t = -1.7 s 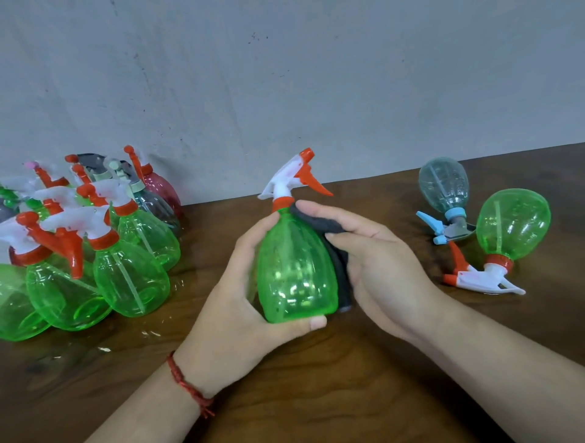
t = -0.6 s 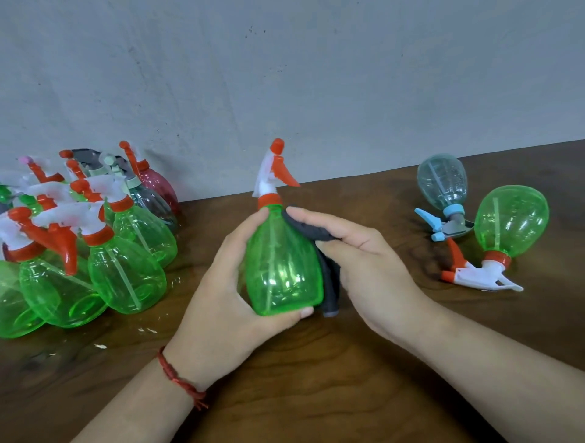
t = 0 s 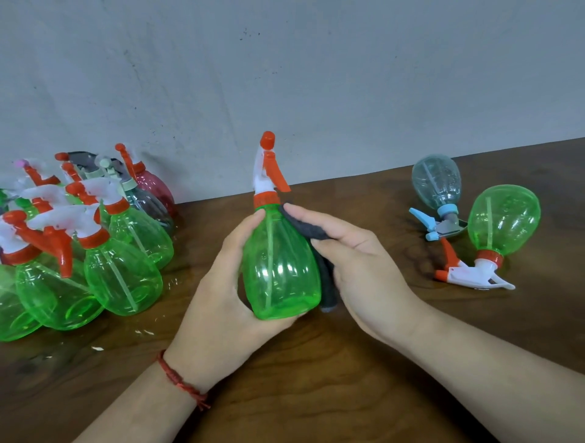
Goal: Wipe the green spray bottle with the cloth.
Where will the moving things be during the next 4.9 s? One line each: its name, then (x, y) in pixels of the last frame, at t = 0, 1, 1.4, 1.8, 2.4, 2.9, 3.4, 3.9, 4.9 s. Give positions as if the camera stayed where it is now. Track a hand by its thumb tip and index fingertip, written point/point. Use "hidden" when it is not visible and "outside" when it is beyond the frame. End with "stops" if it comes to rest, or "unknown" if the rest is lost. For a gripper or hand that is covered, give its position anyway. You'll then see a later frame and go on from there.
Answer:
green spray bottle with white and orange trigger: (278, 255) (272, 249) (230, 242) (276, 254) (269, 250) (262, 248) (284, 255) (253, 245) (292, 252)
dark gray cloth: (323, 260) (321, 260) (270, 260) (319, 264) (310, 259) (306, 265) (327, 253) (289, 259) (334, 249)
left hand: (310, 312)/(268, 214) (306, 302)/(256, 211) (278, 275)/(225, 213) (307, 305)/(264, 216) (303, 297)/(256, 212) (297, 297)/(252, 212) (314, 315)/(270, 216) (292, 285)/(245, 208) (318, 315)/(277, 219)
right hand: (319, 244)/(290, 211) (318, 248)/(285, 216) (288, 275)/(250, 237) (318, 251)/(280, 219) (307, 248)/(275, 223) (306, 248)/(274, 222) (317, 237)/(288, 213) (303, 253)/(264, 229) (324, 234)/(296, 209)

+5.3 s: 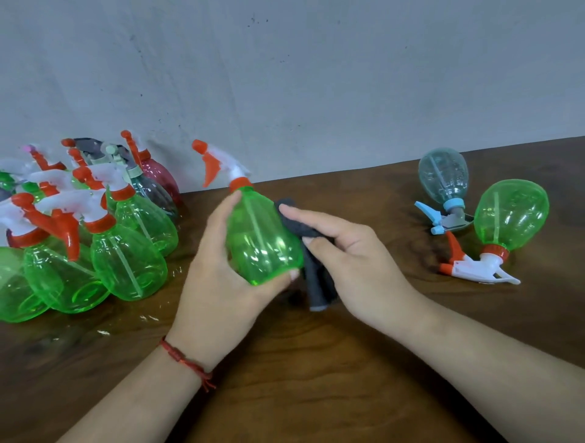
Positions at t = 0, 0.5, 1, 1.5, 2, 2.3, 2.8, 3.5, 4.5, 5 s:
green spray bottle with white and orange trigger: (259, 229) (293, 241) (249, 224) (292, 242) (245, 223) (261, 231) (239, 230) (265, 215) (259, 233) (300, 265)
dark gray cloth: (313, 258) (337, 243) (303, 270) (333, 243) (299, 257) (315, 258) (301, 263) (284, 320) (310, 254) (315, 206)
left hand: (297, 275)/(247, 194) (316, 304)/(281, 208) (284, 268)/(238, 192) (314, 305)/(274, 209) (286, 266)/(233, 193) (253, 224)/(250, 195) (242, 218)/(224, 189) (290, 250)/(259, 193) (259, 236)/(216, 175) (313, 277)/(289, 196)
right hand: (312, 240)/(283, 211) (325, 224)/(300, 198) (302, 240)/(281, 211) (322, 223)/(298, 195) (300, 247)/(278, 224) (311, 239)/(290, 206) (301, 246)/(275, 218) (307, 220)/(248, 242) (307, 236)/(296, 198) (332, 209)/(313, 181)

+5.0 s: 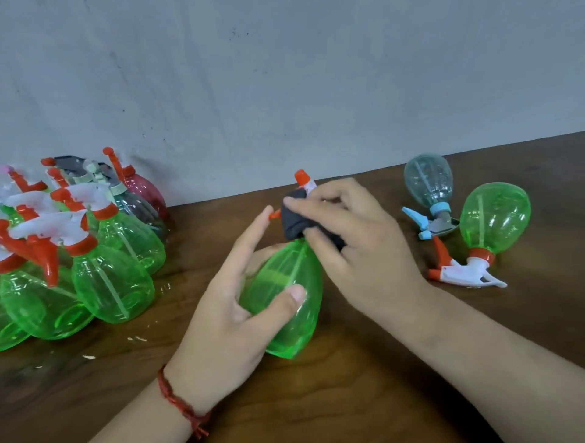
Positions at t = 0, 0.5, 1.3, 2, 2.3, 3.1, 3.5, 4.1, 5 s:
green spray bottle with white and orange trigger: (286, 281) (278, 269) (281, 286) (283, 287) (267, 285) (273, 249) (254, 274) (256, 279) (274, 283)
dark gray cloth: (300, 219) (300, 229) (329, 235) (334, 241) (333, 248) (316, 265) (305, 273) (299, 277) (306, 223)
left hand: (300, 292)/(272, 212) (299, 296)/(276, 211) (276, 291)/(264, 215) (275, 290)/(266, 219) (254, 273)/(247, 226) (257, 247)/(263, 242) (280, 262)/(245, 218) (256, 254)/(258, 232) (303, 307)/(287, 230)
right hand: (317, 222)/(296, 195) (321, 229)/(290, 214) (322, 214)/(316, 184) (328, 212)/(318, 192) (330, 217)/(314, 207) (311, 237)/(299, 218) (301, 247)/(290, 224) (299, 249)/(287, 228) (326, 226)/(298, 206)

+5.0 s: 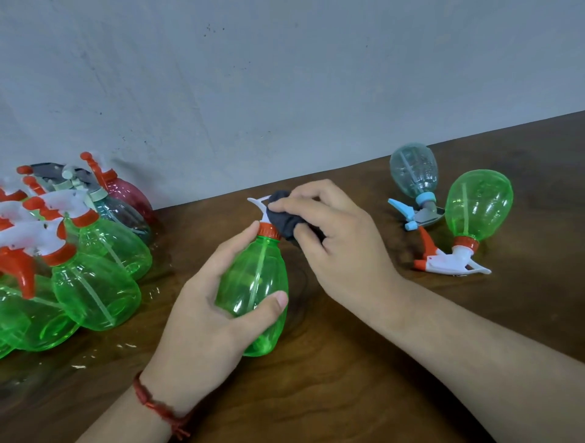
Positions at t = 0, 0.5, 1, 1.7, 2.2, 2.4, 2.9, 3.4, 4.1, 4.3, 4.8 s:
green spray bottle with white and orange trigger: (256, 281) (260, 285) (251, 277) (236, 268) (229, 250) (236, 248) (112, 277) outside outside stops
dark gray cloth: (287, 219) (321, 215) (323, 216) (293, 244) (289, 288) (293, 289) (150, 332) outside (111, 420) (267, 369) (560, 271)
left hand: (286, 304)/(267, 227) (292, 306)/(270, 229) (278, 294)/(259, 226) (250, 281)/(231, 214) (237, 265)/(207, 217) (238, 257)/(211, 212) (73, 311)/(22, 265) outside (88, 369)/(68, 319) (246, 295)/(254, 282) (437, 207)/(461, 194)
right hand: (308, 222)/(278, 203) (341, 197)/(312, 176) (342, 193)/(319, 170) (303, 227)/(281, 200) (279, 258)/(258, 231) (279, 260)/(260, 228) (144, 287)/(107, 259) outside (131, 318)/(82, 359) (278, 266)/(254, 308) (576, 243)/(548, 225)

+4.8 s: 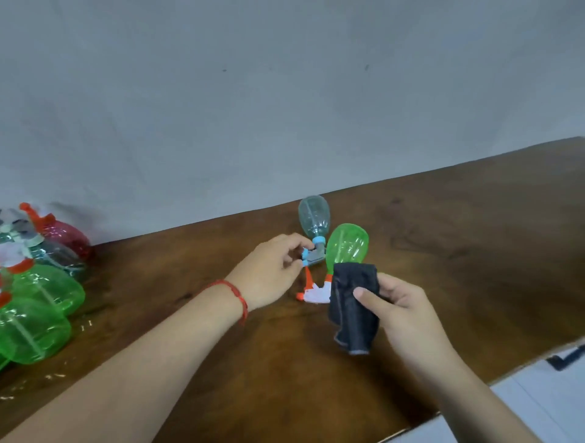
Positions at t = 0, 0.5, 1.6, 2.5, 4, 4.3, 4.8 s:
dark gray cloth: (353, 306) (361, 310) (212, 310) (186, 288) (184, 288) (160, 298) (175, 287)
green spray bottle with white and orange trigger: (346, 248) (292, 280) (193, 287) (177, 303) (183, 300) (150, 290) (172, 295)
left hand: (301, 260)/(317, 250) (294, 338)/(295, 312) (181, 334)/(157, 290) (180, 345)/(156, 274) (183, 334)/(159, 274) (169, 323)/(122, 268) (180, 333)/(151, 270)
right hand: (362, 289)/(350, 277) (366, 294)/(356, 281) (219, 289)/(200, 269) (187, 282)/(169, 270) (189, 282)/(168, 267) (176, 301)/(147, 291) (187, 286)/(160, 274)

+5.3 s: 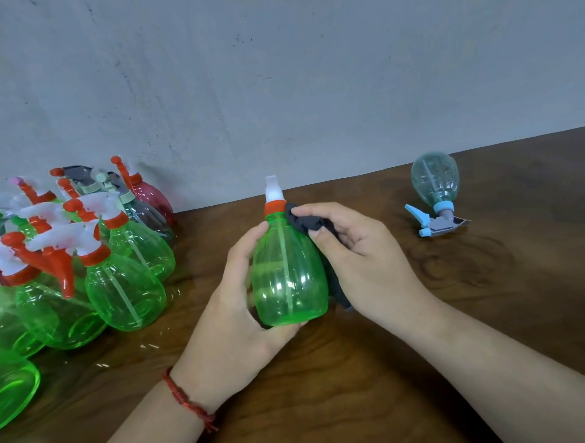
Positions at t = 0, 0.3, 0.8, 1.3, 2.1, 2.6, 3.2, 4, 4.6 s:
dark gray cloth: (318, 239) (307, 231) (277, 265) (301, 247) (289, 246) (285, 248) (311, 249) (301, 242) (305, 242)
green spray bottle with white and orange trigger: (286, 262) (288, 269) (234, 248) (277, 267) (270, 263) (274, 268) (287, 269) stops
left hand: (314, 319)/(275, 224) (323, 333)/(281, 226) (281, 288)/(222, 210) (306, 311)/(270, 224) (294, 303)/(259, 224) (298, 311)/(260, 227) (303, 313)/(282, 230) (307, 316)/(277, 231) (300, 313)/(283, 230)
right hand: (321, 230)/(297, 213) (317, 234)/(292, 216) (300, 264)/(263, 244) (316, 246)/(282, 224) (311, 254)/(276, 231) (309, 256)/(272, 234) (321, 241)/(288, 222) (320, 245)/(284, 227) (320, 244)/(287, 222)

